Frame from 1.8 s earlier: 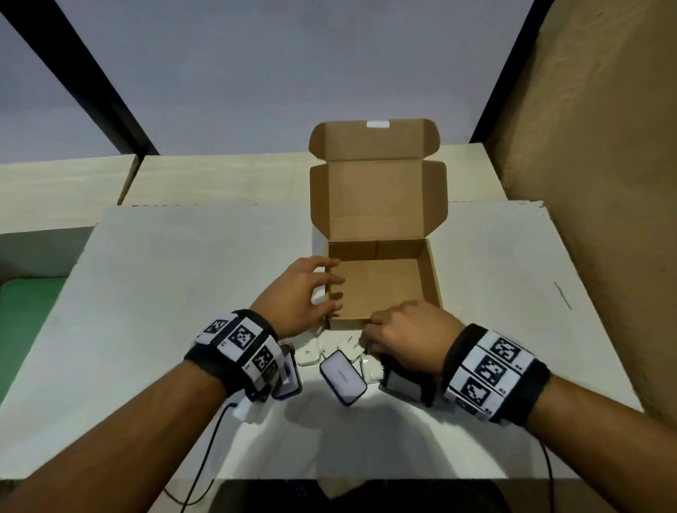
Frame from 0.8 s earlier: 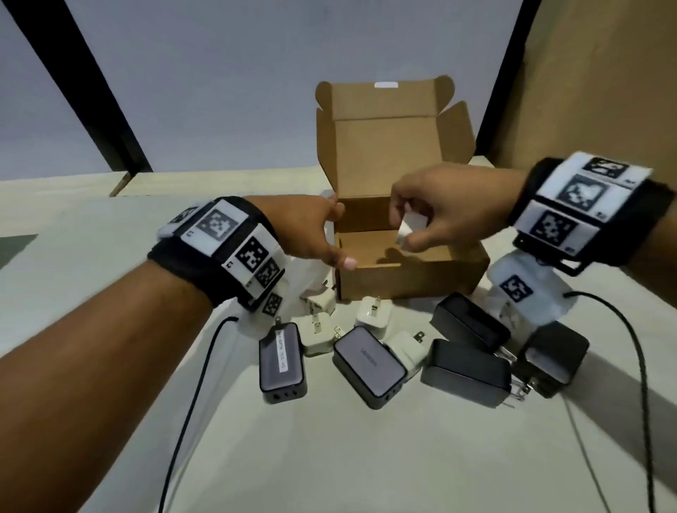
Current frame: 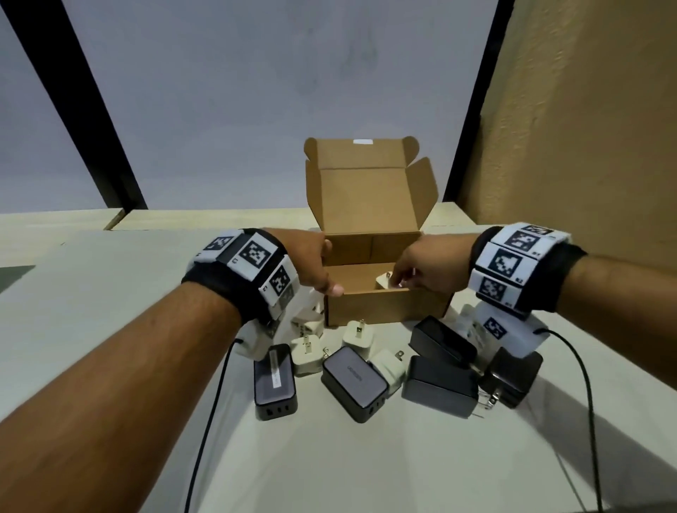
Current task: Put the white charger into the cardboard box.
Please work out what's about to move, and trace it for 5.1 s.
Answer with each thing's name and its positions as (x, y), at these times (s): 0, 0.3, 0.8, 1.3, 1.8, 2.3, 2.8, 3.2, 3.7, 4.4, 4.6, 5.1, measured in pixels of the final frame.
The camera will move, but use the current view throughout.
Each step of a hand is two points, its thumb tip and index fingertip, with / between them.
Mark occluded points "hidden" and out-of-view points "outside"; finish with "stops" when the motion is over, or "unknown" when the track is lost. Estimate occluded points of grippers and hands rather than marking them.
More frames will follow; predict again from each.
white charger: (387, 280) (355, 272) (336, 260) stops
white charger: (359, 336) (359, 336) (359, 336) (358, 337) (381, 276) (384, 275) (382, 274) (385, 274) (356, 266) stops
white charger: (388, 368) (388, 368) (388, 368) (388, 368) (388, 368) (388, 368) (388, 368) (388, 368) (388, 368) (388, 368) (389, 363) (380, 255)
left hand: (344, 288)/(324, 254) (343, 289)/(327, 252) (342, 288)/(329, 256) (342, 292)/(325, 263) (343, 292)/(324, 259) (343, 292)/(326, 266) (342, 288)/(327, 258) (344, 290)/(324, 250) (341, 290)/(323, 245) (339, 290)/(317, 272) (334, 286)/(322, 262) (337, 289)/(315, 269)
right hand: (404, 279)/(388, 284) (386, 275)/(354, 272) (361, 280)/(341, 269) (366, 333)/(342, 325) (382, 258)/(374, 255) (382, 261)/(375, 258) (397, 276)/(381, 270) (408, 265)/(388, 273) (380, 265)/(352, 268) (378, 295)/(366, 292) (390, 396)/(352, 354) (368, 245)/(376, 238)

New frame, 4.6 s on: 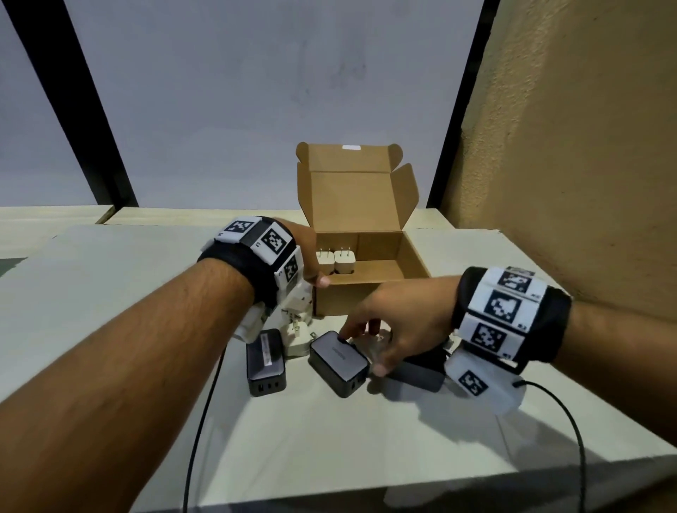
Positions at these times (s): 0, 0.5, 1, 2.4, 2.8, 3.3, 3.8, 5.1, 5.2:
white charger: (370, 347) (364, 250) hidden (366, 264) stops
white charger: hidden hidden hidden hidden hidden (434, 312) (436, 317) (396, 273) (395, 273)
right hand: (370, 373)/(337, 338) (353, 239)/(361, 234) (362, 262)/(392, 266) (385, 250)/(374, 249) (383, 259)/(363, 258) (417, 269)/(404, 270) (440, 329)/(418, 309) (404, 262)/(395, 263) (402, 268)/(393, 269)

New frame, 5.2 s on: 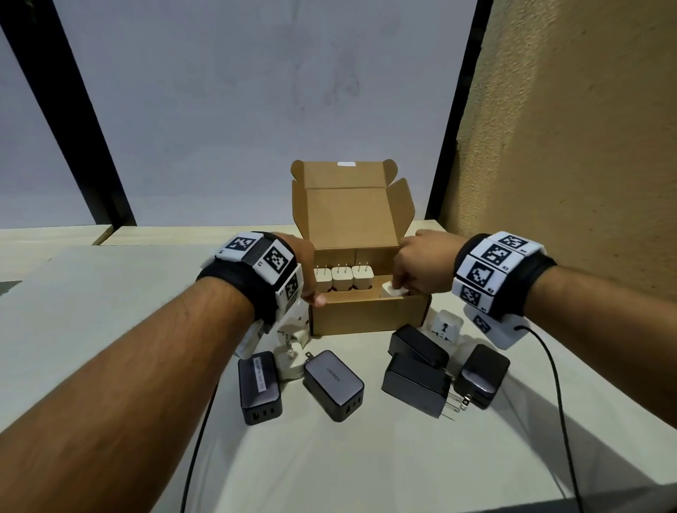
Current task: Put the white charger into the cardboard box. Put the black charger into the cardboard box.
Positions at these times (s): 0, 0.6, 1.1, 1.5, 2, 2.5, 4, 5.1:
white charger: (394, 289) (380, 276) stops
black charger: (481, 376) (481, 376) (481, 376) (481, 376) (479, 371) (390, 266) (340, 290) (323, 291)
right hand: (400, 283)/(391, 284) (399, 279)/(383, 282) (405, 265)/(383, 263) (437, 317)/(439, 296) (495, 394)/(465, 358) (388, 295)/(379, 258) (342, 286)/(342, 277) (348, 290)/(333, 281)

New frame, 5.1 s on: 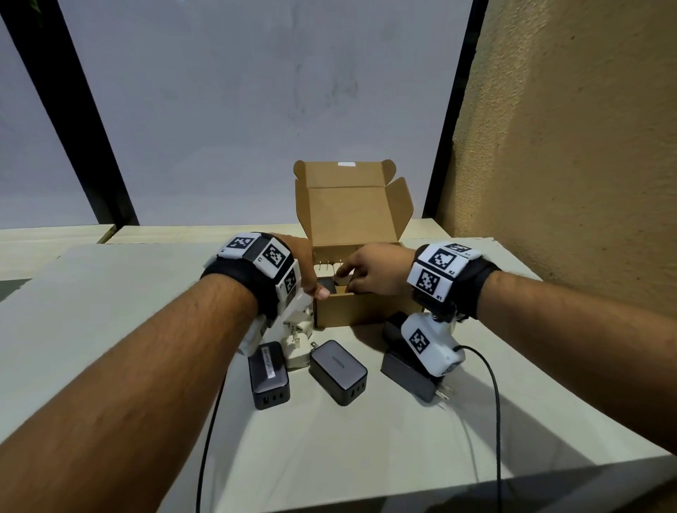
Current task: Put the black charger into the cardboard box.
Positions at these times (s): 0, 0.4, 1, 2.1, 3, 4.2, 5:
black charger: (409, 377) (409, 377) (404, 307) (348, 282) stops
grey and black charger: (337, 371) (337, 371) (337, 371) (337, 371) (332, 369) (372, 253) (363, 281)
right hand: (350, 283)/(336, 275) (403, 326)/(401, 320) (404, 292)/(403, 292) (346, 266)/(345, 266) (316, 388)/(327, 333) (370, 261)/(372, 229) (367, 284)/(366, 274)

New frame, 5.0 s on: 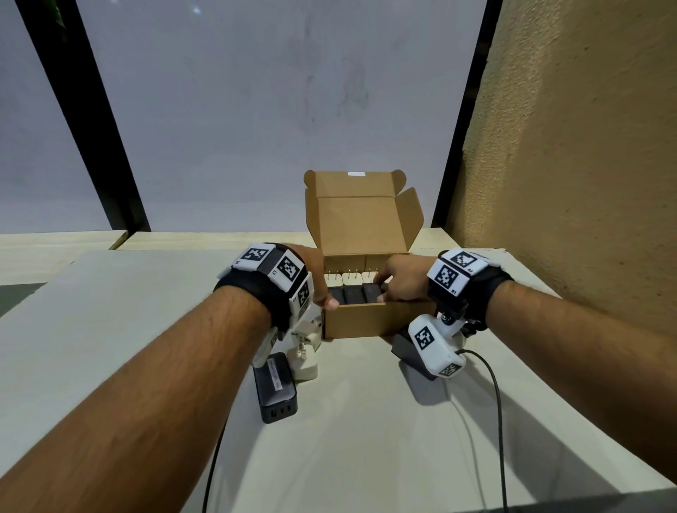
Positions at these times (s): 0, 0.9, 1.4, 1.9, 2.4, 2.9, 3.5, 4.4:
black charger: (410, 356) (425, 351) (417, 284) (404, 281) (392, 290) stops
black charger with white label: (276, 388) (276, 388) (276, 388) (276, 388) (276, 388) (276, 388) (276, 388) (331, 402)
right hand: (376, 296)/(375, 285) (418, 377)/(406, 325) (399, 263)/(411, 263) (386, 257)/(400, 251) (371, 274)/(384, 268) (397, 288)/(391, 278) (379, 286)/(373, 280) (326, 441)/(304, 375)

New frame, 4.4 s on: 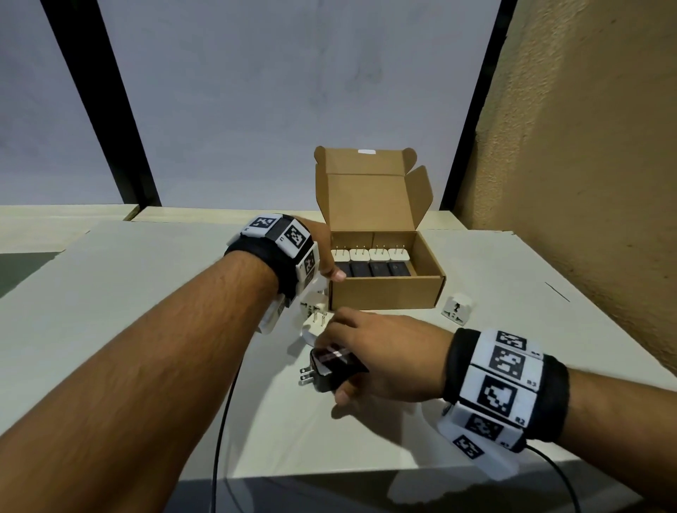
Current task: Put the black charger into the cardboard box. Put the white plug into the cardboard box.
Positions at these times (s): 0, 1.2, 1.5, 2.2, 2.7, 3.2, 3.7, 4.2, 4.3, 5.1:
black charger with white label: (336, 367) (426, 249) (418, 256) (417, 262) (418, 262) (417, 268) (420, 269) (420, 269) (420, 269) hidden
white plug adapter: (457, 309) (457, 309) (457, 309) (457, 309) (457, 309) (457, 309) (457, 309) (455, 309) (460, 305) (358, 227)
right hand: (331, 399)/(311, 340) (425, 254)/(410, 229) (417, 263)/(403, 238) (418, 263)/(407, 243) (419, 264)/(407, 239) (417, 259)/(405, 253) (428, 261)/(425, 253) (451, 310)/(448, 295) (453, 306)/(449, 292) (357, 228)/(358, 218)

